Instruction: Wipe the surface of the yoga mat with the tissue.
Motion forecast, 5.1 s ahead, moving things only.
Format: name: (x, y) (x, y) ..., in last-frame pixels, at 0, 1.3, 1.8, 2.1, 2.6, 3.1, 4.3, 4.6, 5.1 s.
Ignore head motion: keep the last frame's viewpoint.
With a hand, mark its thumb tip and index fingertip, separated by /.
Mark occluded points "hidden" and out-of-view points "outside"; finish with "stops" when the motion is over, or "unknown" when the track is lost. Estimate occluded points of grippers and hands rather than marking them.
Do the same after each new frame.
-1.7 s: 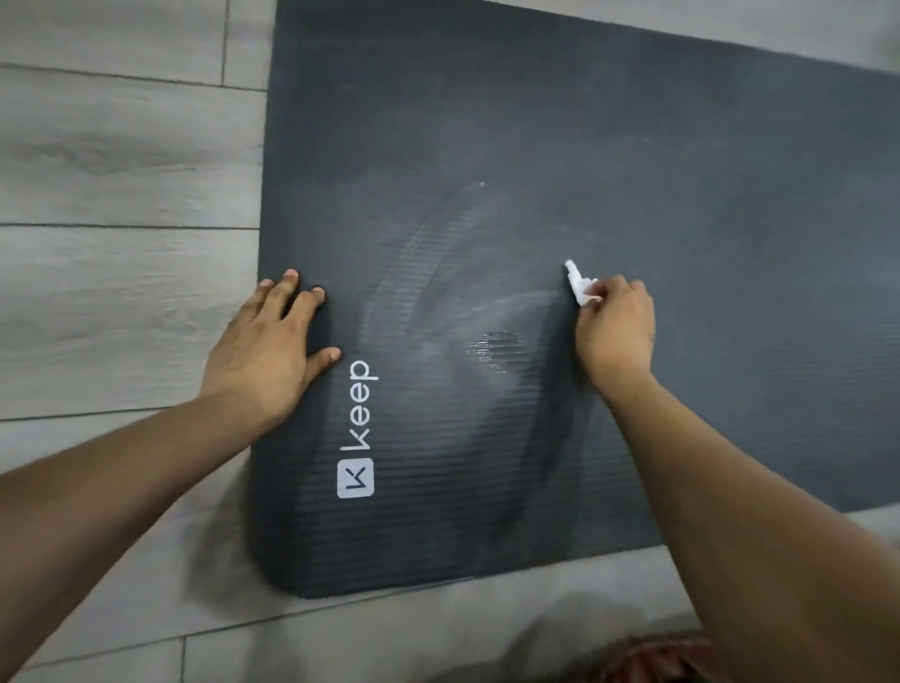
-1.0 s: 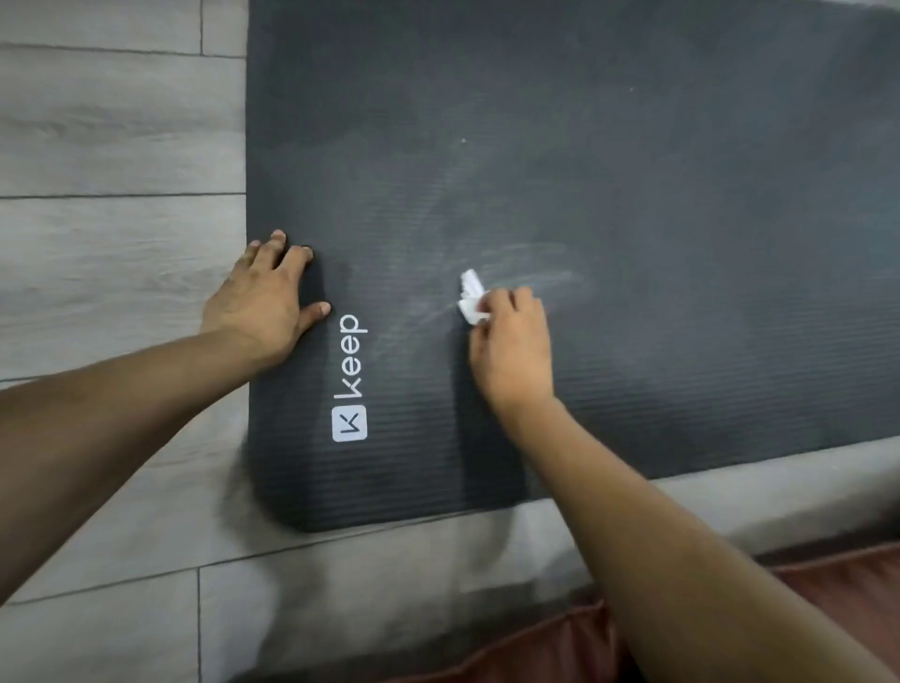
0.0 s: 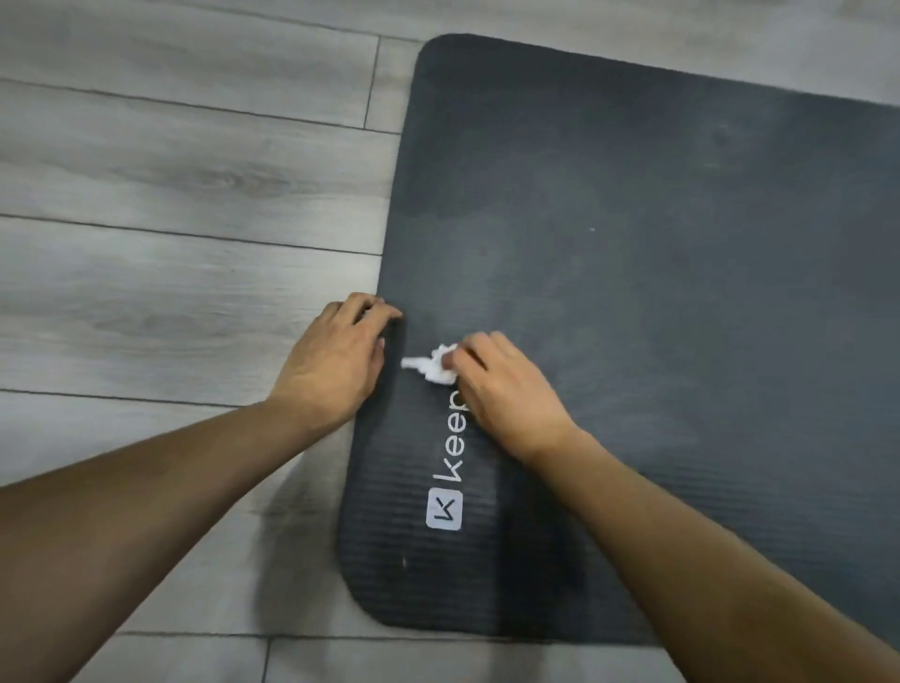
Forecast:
crumpled white tissue: (436, 366) (409, 256) (382, 509) (640, 525) (497, 536) (560, 405) (546, 154) (738, 142) (760, 179)
left hand: (376, 341)/(391, 315) (398, 330)/(406, 311) (396, 396)/(419, 371) (421, 443)/(437, 402) (444, 453)/(467, 416) (531, 356)/(535, 329) (542, 240)/(535, 208) stops
right hand: (475, 353)/(466, 347) (437, 260)/(425, 257) (416, 540)/(407, 525) (669, 557)/(662, 538) (553, 537)/(546, 520) (589, 408)/(577, 405) (570, 168)/(558, 165) (762, 153)/(751, 151) (781, 191)/(771, 188)

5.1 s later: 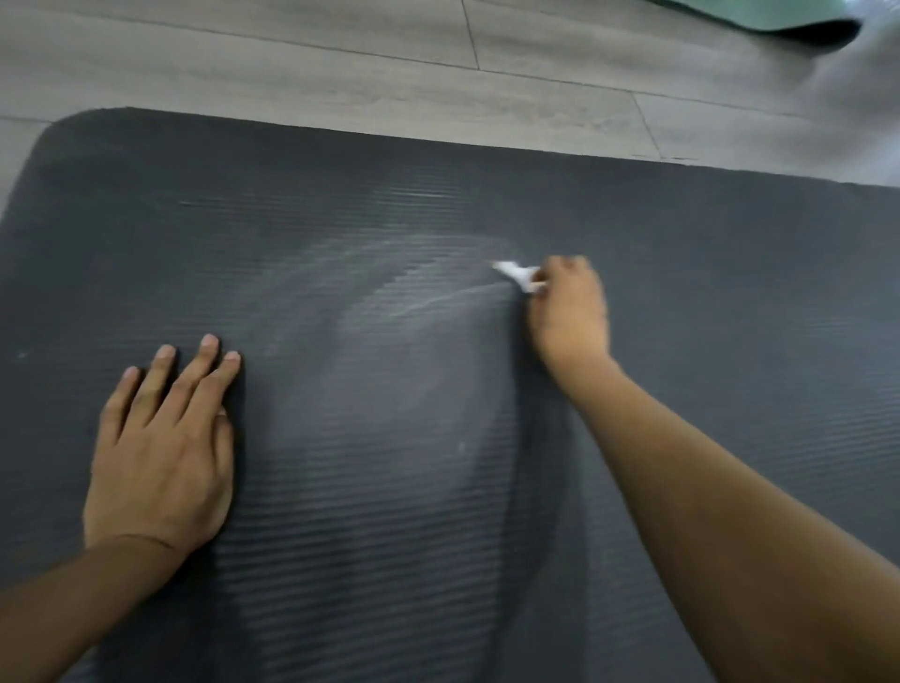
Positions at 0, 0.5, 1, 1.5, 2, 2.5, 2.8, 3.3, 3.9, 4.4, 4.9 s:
crumpled white tissue: (522, 276) (434, 324) (427, 266) (562, 247) (677, 264) (485, 329) (487, 326) (415, 353) (471, 424) (688, 314) (664, 274)
left hand: (216, 412)/(218, 357) (434, 399)/(420, 341) (448, 394)/(430, 335) (448, 391)/(433, 333) (450, 386)/(437, 328) (448, 386)/(434, 330) (414, 501)/(374, 442) (399, 619)/(344, 449) (414, 617)/(358, 431) (539, 547)/(497, 396) (536, 545)/(497, 393)
right hand: (544, 291)/(536, 286) (470, 329)/(459, 326) (458, 283)/(448, 277) (563, 269)/(562, 264) (699, 268)/(693, 268) (510, 348)/(500, 336) (512, 342)/(500, 333) (490, 359)/(479, 352) (535, 429)/(510, 406) (735, 331)/(712, 315) (678, 293)/(650, 272)

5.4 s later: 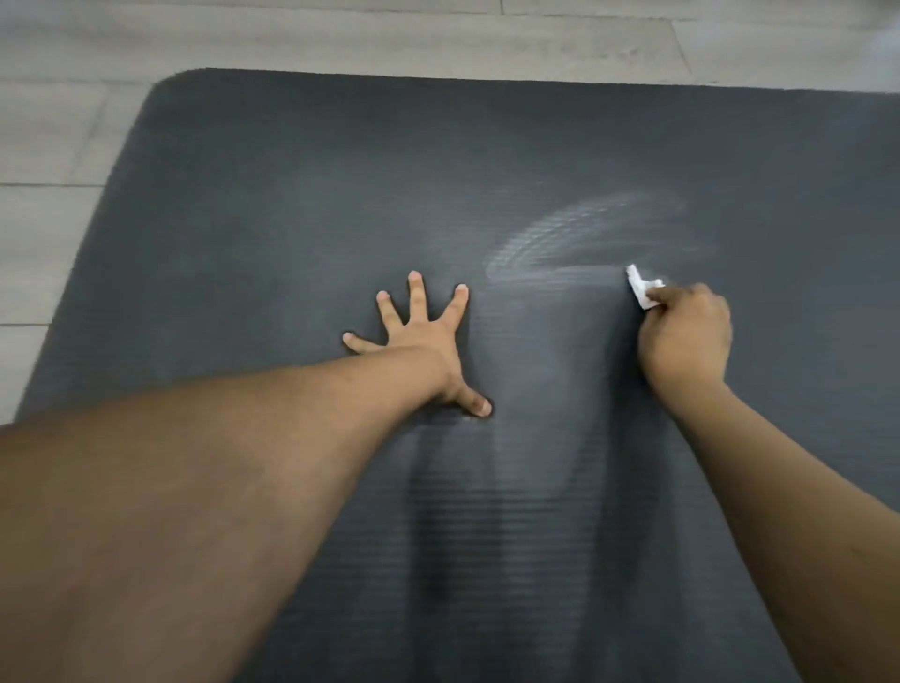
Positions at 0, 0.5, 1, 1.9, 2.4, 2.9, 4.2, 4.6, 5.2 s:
crumpled white tissue: (644, 289) (376, 387) (407, 278) (327, 436) (235, 643) (314, 680) (604, 170) (629, 102) (597, 117)
left hand: (496, 413)/(468, 287) (288, 475)/(272, 367) (291, 468)/(273, 362) (290, 464)/(276, 363) (280, 493)/(290, 413) (325, 556)/(340, 478) (549, 214)/(546, 179) (543, 219)/(541, 184) (541, 219)/(541, 180)
right hand: (683, 316)/(665, 295) (423, 369)/(404, 363) (432, 290)/(422, 287) (382, 431)/(373, 425) (270, 668)/(262, 645) outside/(342, 679) (630, 179)/(622, 176) (659, 108)/(649, 108) (624, 126)/(610, 121)

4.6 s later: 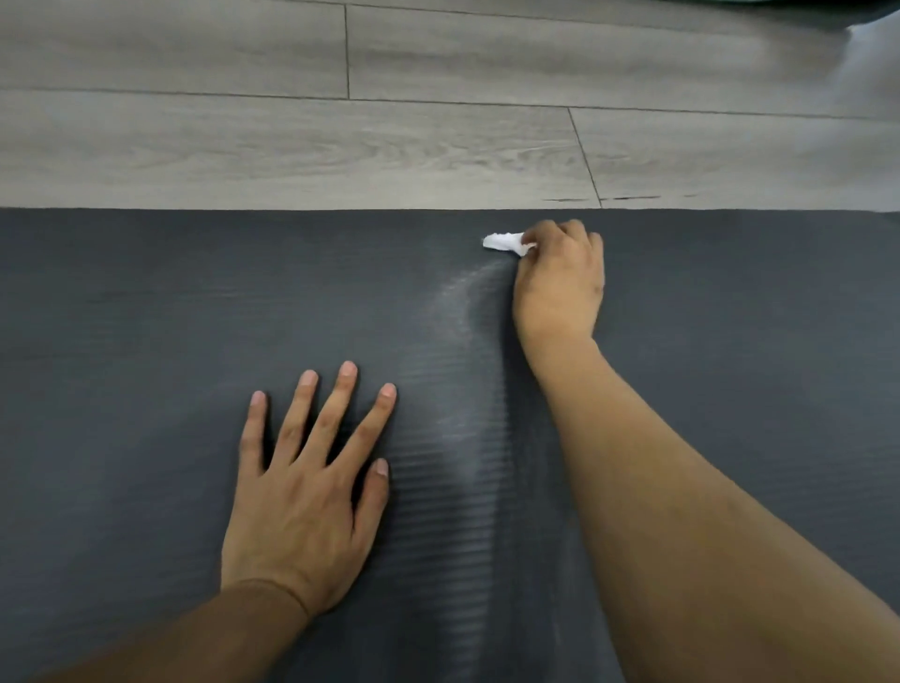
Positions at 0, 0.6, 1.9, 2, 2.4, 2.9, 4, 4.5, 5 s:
crumpled white tissue: (510, 244) (465, 272) (517, 551) (521, 483) (527, 281) (556, 244) (533, 677) outside outside
left hand: (374, 462)/(377, 391) (372, 460)/(376, 387) (435, 571)/(418, 477) (433, 565)/(420, 472) (435, 565)/(427, 472) (432, 566)/(426, 470) (430, 628)/(431, 533) outside outside
right hand: (550, 257)/(537, 252) (502, 286)/(484, 276) (544, 587)/(518, 541) (560, 519)/(527, 482) (553, 294)/(532, 277) (573, 243)/(557, 236) outside/(537, 666) outside outside

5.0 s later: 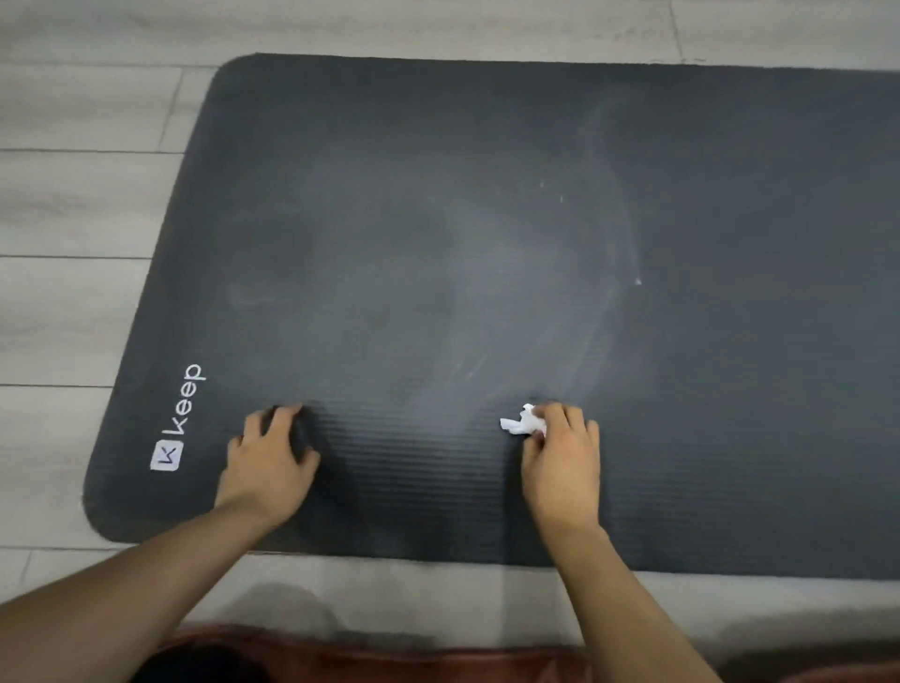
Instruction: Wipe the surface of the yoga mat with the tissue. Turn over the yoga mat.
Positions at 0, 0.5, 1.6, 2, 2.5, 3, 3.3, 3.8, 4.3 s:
crumpled white tissue: (526, 421) (450, 449) hidden hidden hidden hidden hidden hidden hidden
dark gray yoga mat: (534, 310) (529, 304) outside outside outside outside outside outside (800, 329)
left hand: (309, 456)/(297, 414) (158, 442)/(90, 420) outside outside/(870, 377) (842, 430)/(761, 354) (859, 369)/(820, 317) (774, 380)/(680, 358) (811, 331)/(785, 315) (579, 377)/(535, 303)
right hand: (540, 441)/(531, 417) (459, 454)/(463, 441) outside outside outside outside outside outside outside

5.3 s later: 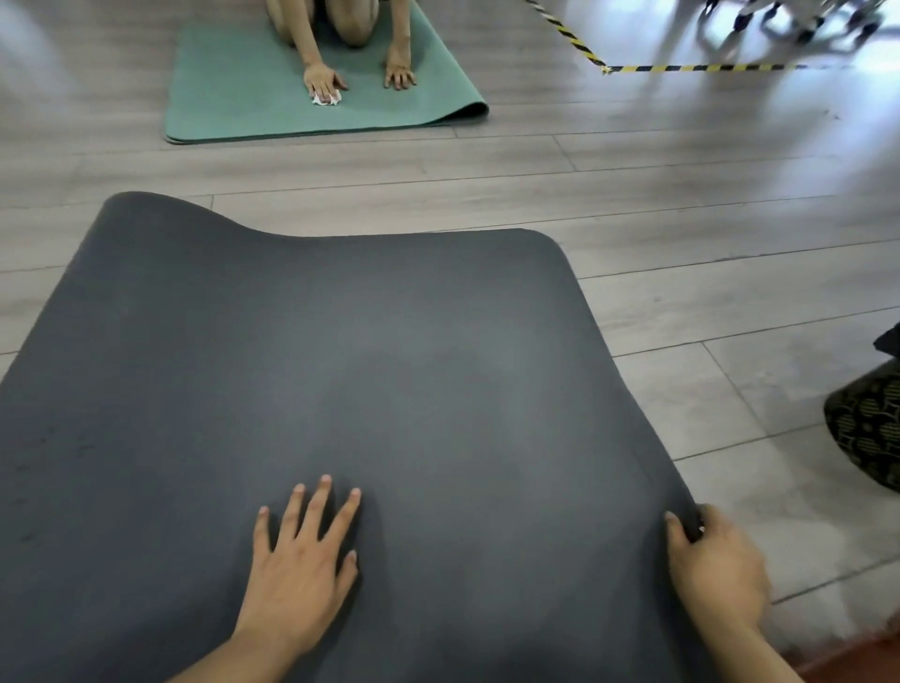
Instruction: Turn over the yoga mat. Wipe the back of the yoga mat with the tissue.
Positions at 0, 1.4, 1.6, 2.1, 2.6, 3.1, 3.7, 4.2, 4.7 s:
crumpled white tissue: hidden (500, 263) (521, 217) (458, 227) (491, 224) (520, 232) (435, 234) (486, 224) (477, 246)
dark gray yoga mat: (337, 451) (439, 286) stops
left hand: (345, 559)/(343, 508) (429, 290)/(427, 262) stops
right hand: (674, 525)/(705, 524) (502, 257)/(510, 245) (524, 223)/(529, 219) (471, 232)/(471, 232) (489, 232)/(489, 229) (528, 240)/(529, 237) (448, 242)/(445, 238) (487, 237)/(484, 235) (489, 258)/(486, 252)

